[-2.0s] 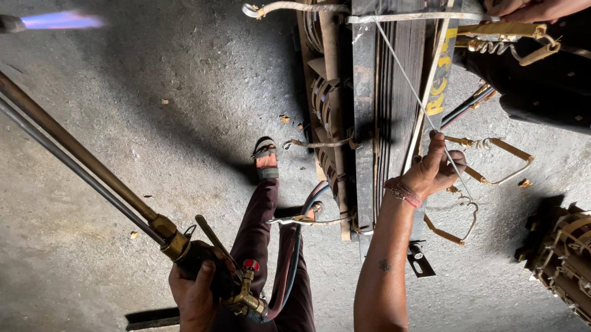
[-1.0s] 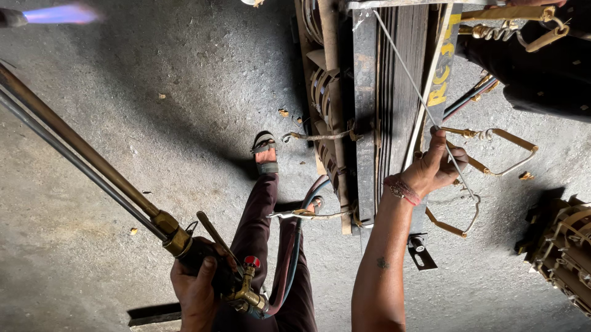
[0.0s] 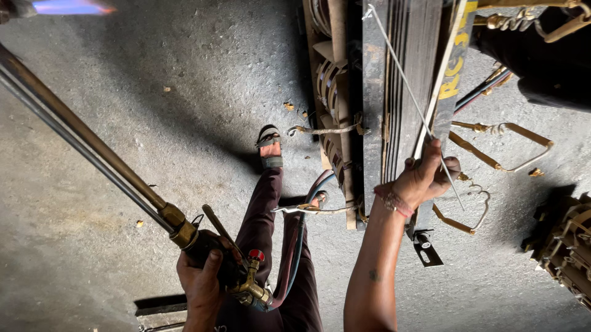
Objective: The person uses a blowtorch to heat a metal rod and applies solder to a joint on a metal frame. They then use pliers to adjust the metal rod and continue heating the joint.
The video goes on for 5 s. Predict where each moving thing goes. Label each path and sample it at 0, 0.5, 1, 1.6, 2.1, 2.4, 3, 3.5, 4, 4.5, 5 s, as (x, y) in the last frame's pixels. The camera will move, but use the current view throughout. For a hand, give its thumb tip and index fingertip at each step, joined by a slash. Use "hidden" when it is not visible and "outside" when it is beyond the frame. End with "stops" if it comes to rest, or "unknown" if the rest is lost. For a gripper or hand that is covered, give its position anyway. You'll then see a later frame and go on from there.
brass gas blowtorch with hoses: (175, 222) (178, 220) (183, 220) (185, 218) (185, 216) (184, 216) (183, 217) (183, 216) (182, 215) (183, 218) (182, 221)
thin silver solder rod: (417, 108) (410, 106) (425, 99) (425, 104) (425, 105) (404, 111) (395, 112) (407, 106) (408, 105) (423, 100) (358, 121)
right hand: (435, 151)/(438, 157) (429, 143)/(430, 154) (439, 134)/(443, 144) (440, 140)/(445, 152) (440, 139)/(445, 151) (422, 152)/(426, 157) (422, 150)/(421, 157) (430, 144)/(433, 151) (428, 149)/(427, 155) (440, 135)/(442, 144) (399, 149)/(403, 156)

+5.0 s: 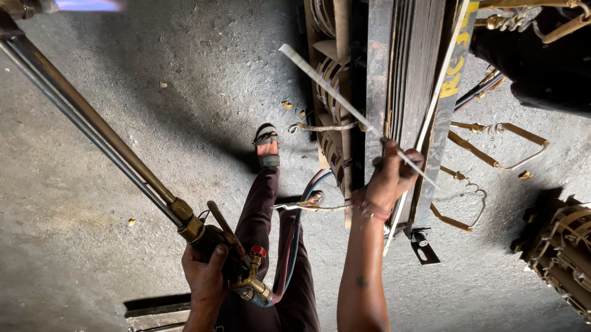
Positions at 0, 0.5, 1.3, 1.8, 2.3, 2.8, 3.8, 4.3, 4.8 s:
brass gas blowtorch with hoses: (182, 216) (180, 222) (174, 221) (172, 221) (174, 219) (176, 236) (202, 303) (200, 324) (216, 316)
thin silver solder rod: (360, 118) (438, 116) (443, 120) (437, 122) (446, 112) (364, 220) (255, 326) (238, 313) (253, 311)
left hand: (224, 243)/(220, 230) (224, 251)/(221, 240) (218, 245)/(215, 235) (217, 245)/(212, 235) (218, 245)/(215, 235) (226, 259)/(219, 245) (255, 316)/(245, 307) (255, 325)/(246, 315) (267, 320)/(261, 312)
right hand: (400, 146)/(404, 153) (459, 155)/(463, 164) (456, 141)/(465, 153) (451, 145)/(458, 163) (467, 142)/(474, 155) (363, 214)/(369, 222) outside outside outside

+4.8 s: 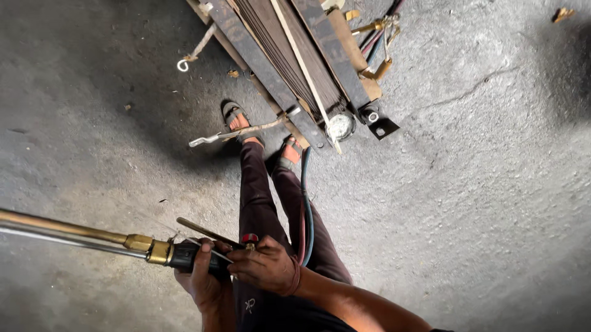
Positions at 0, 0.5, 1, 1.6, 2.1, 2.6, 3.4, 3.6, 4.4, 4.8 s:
brass gas blowtorch with hoses: (140, 247) (154, 240) (152, 237) (126, 228) (117, 220) (120, 215) (137, 221) (138, 227) (100, 199) (88, 183)
thin silver solder rod: (185, 238) (196, 232) (194, 229) (153, 210) (140, 202) (139, 198) (158, 208) (159, 213) (113, 183) (102, 168)
red-handled pliers: hidden hidden hidden hidden hidden hidden outside (446, 2) outside outside
left hand: (208, 246)/(205, 242) (216, 242)/(205, 236) (213, 233)/(202, 230) (185, 221)/(174, 218) (176, 214)/(164, 210) (177, 210)/(166, 207) (187, 219)/(175, 216) (191, 224)/(178, 221) (151, 199)/(138, 195) (137, 185)/(126, 180)
right hand: (236, 273)/(233, 267) (234, 259)/(230, 254) (260, 238)/(261, 223) outside outside outside outside/(429, 0) (469, 1)/outside outside outside

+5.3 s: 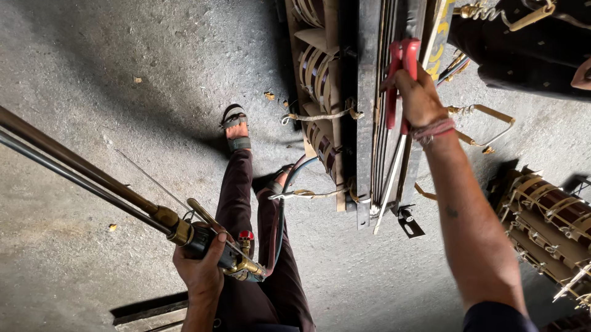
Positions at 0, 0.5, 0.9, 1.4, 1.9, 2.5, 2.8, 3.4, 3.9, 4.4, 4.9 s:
brass gas blowtorch with hoses: (167, 221) (168, 221) (156, 215) (144, 191) (151, 188) (155, 189) (161, 192) (160, 192) (160, 195) (154, 194) (162, 195)
thin silver solder rod: (183, 205) (183, 206) (177, 200) (167, 178) (169, 175) (173, 177) stops
red-handled pliers: (405, 48) (389, 44) (394, 69) (379, 59) (356, 46) (400, 64) (403, 52) (417, 52) (421, 46) (414, 61) (445, 86)
left hand: (223, 234)/(210, 225) (222, 236)/(208, 227) (214, 228)/(198, 219) (205, 206)/(190, 197) (209, 206)/(194, 196) (213, 207)/(198, 198) (218, 209)/(203, 200) (216, 210)/(201, 201) stops
right hand: (399, 76)/(387, 69) (378, 75)/(368, 64) (379, 104)/(371, 89) (350, 88)/(354, 76) (339, 73)/(331, 73) (394, 96)/(383, 80) (397, 77)/(383, 79) (416, 77)/(401, 82) (417, 73)/(412, 57) (407, 101)/(390, 75) (403, 99)/(419, 105)

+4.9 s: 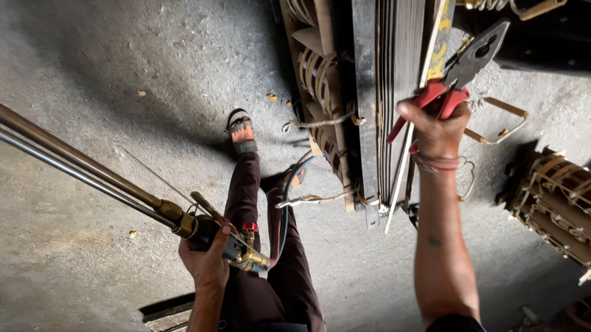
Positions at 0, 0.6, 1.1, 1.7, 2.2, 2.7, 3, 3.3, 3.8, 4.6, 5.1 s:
brass gas blowtorch with hoses: (173, 216) (173, 216) (171, 216) (167, 212) (169, 213) (166, 211) (168, 211) (168, 210) (168, 211) (172, 211) (181, 200)
thin silver solder rod: (185, 198) (185, 199) (183, 198) (180, 195) (181, 196) (179, 196) (180, 195) (181, 197) (180, 196) (186, 195) (197, 184)
red-handled pliers: (449, 89) (409, 93) (419, 40) (411, 31) (409, 37) (413, 33) (409, 35) (411, 27) (412, 23) (401, 28) (395, 33)
left hand: (227, 229)/(213, 220) (228, 229)/(213, 221) (226, 228)/(212, 220) (224, 226)/(210, 217) (223, 224)/(209, 217) (222, 224)/(208, 216) (223, 222)/(209, 215) (223, 225)/(209, 218) (223, 222)/(206, 214) (236, 221)/(216, 213) (254, 208)/(232, 202)
right hand: (406, 103)/(423, 108) (390, 116)/(378, 116) (405, 66)/(410, 62) (397, 57)/(432, 28) (391, 72)/(402, 64) (398, 67)/(410, 66) (394, 74)/(423, 58) (396, 61)/(414, 42) (396, 58)/(419, 62) (379, 63)/(412, 63) (373, 63)/(410, 59)

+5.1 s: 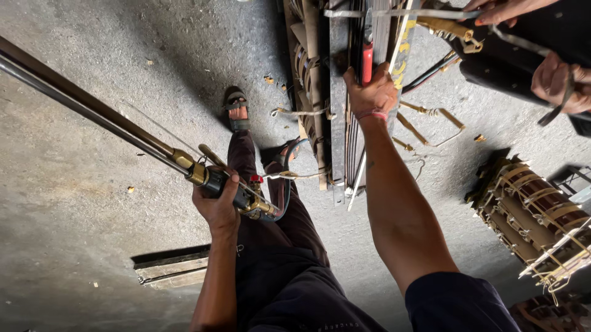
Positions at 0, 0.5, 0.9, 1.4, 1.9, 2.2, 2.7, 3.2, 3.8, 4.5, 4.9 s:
brass gas blowtorch with hoses: (183, 162) (190, 186) (204, 199) (191, 198) (180, 211) (190, 221) (204, 262) (197, 265) (199, 264) (222, 274) (230, 273)
thin silver solder rod: (196, 152) (201, 168) (215, 188) (204, 187) (197, 196) (206, 208) (231, 253) (220, 253) (225, 257) (243, 263) (250, 261)
red-handled pliers: (368, 48) (370, 44) (373, 60) (367, 75) (438, 192) (443, 239) (357, 263) (353, 204) (358, 243) (352, 221) (391, 218)
left hand: (237, 175)/(221, 168) (244, 196)/(228, 188) (246, 211)/(232, 202) (236, 213)/(222, 203) (229, 223)/(217, 214) (234, 232)/(223, 225) (245, 263)/(236, 258) (238, 265)/(230, 260) (236, 265)/(227, 259) (257, 270)/(249, 267) (264, 268)/(256, 265)
right hand: (348, 71)/(379, 70) (352, 66)/(387, 58) (361, 83)/(383, 74) (362, 94)/(373, 81) (417, 204)/(426, 199) (422, 257)/(427, 242) (347, 265)/(342, 245) (348, 209)/(340, 216) (348, 245)/(351, 230) (346, 235)/(357, 228) (381, 236)/(399, 226)

